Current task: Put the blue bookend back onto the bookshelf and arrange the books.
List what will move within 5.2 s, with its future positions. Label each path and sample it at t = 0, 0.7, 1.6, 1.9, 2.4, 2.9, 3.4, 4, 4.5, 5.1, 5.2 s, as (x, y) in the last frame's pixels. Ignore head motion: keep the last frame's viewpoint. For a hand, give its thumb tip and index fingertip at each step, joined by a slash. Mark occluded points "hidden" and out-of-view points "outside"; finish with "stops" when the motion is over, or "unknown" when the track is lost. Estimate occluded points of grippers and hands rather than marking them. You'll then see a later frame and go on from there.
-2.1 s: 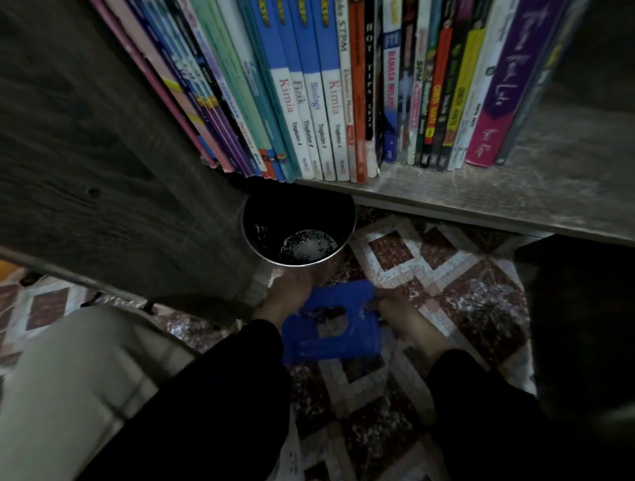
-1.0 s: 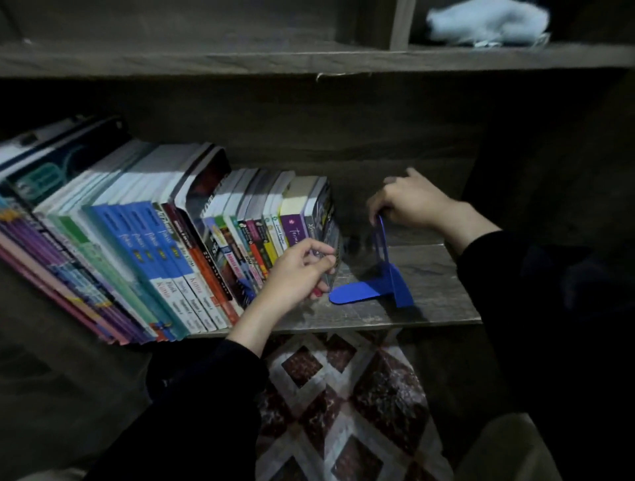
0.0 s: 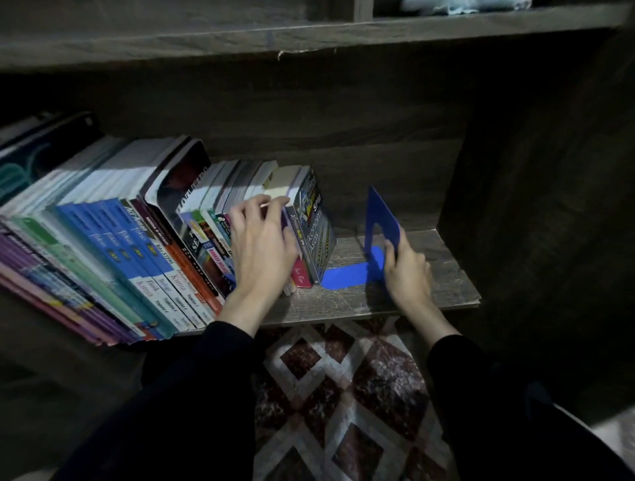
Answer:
blue bookend: (378, 243) (342, 231) (325, 244) stops
row of books: (151, 248) (150, 243) (151, 244) (148, 245) (151, 244) (161, 243) (168, 241) (167, 240) (162, 241) stops
left hand: (285, 224)/(277, 191) (285, 211)/(262, 179) (280, 267)/(230, 206) (279, 268)/(225, 213) (269, 274)/(221, 249) (216, 289)/(145, 255) (199, 297)/(106, 250) (89, 297)/(35, 272) (84, 307)/(7, 278) (114, 290)/(20, 278) (134, 296)/(46, 275)
right hand: (390, 240)/(398, 217) (344, 231)/(349, 207) (282, 307)/(284, 288) (295, 299)/(303, 277) (278, 300)/(317, 261) (243, 309)/(236, 304) (216, 319)/(214, 303) (160, 342)/(133, 297) (174, 356)/(134, 299) (176, 348)/(153, 304) (197, 335)/(185, 301)

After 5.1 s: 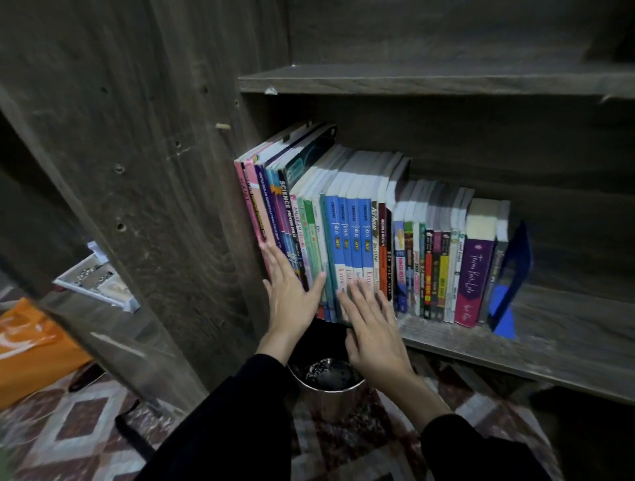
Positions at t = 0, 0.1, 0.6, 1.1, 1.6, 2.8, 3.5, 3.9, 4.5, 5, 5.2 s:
row of books: (361, 238) (361, 240) (353, 241) (348, 239) (357, 240) (351, 241) (350, 242) (355, 240) (360, 238) stops
left hand: (324, 270)/(269, 241) (336, 279)/(289, 244) (418, 284)/(484, 250) (442, 307)/(484, 250) (468, 285)/(478, 223) (423, 316)/(408, 265) (429, 322)/(410, 264) (354, 323)/(352, 308) (337, 306)/(339, 313) (305, 301)/(317, 301) (303, 303)/(313, 307)
right hand: (351, 335)/(343, 290) (372, 330)/(368, 297) (439, 339)/(484, 290) (497, 326)/(538, 308) (496, 316)/(498, 300) (427, 323)/(441, 306) (428, 319)/(444, 307) (392, 331)/(386, 317) (385, 314)/(382, 311) (360, 315)/(355, 314) (357, 318)/(354, 318)

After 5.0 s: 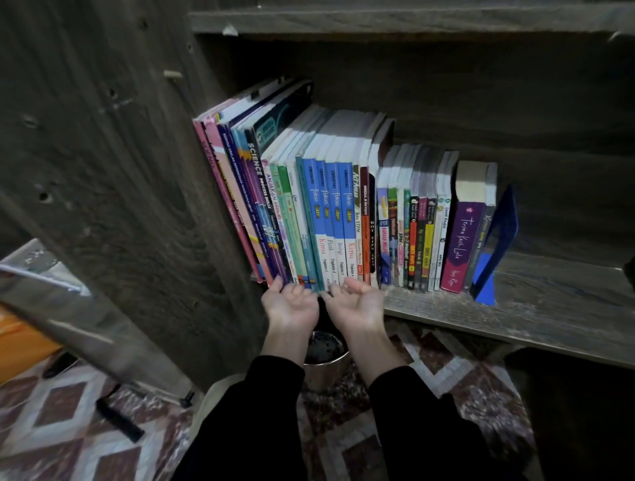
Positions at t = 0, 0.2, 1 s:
left hand: (285, 277)/(298, 276) (283, 279)/(294, 282) (245, 258)/(277, 275)

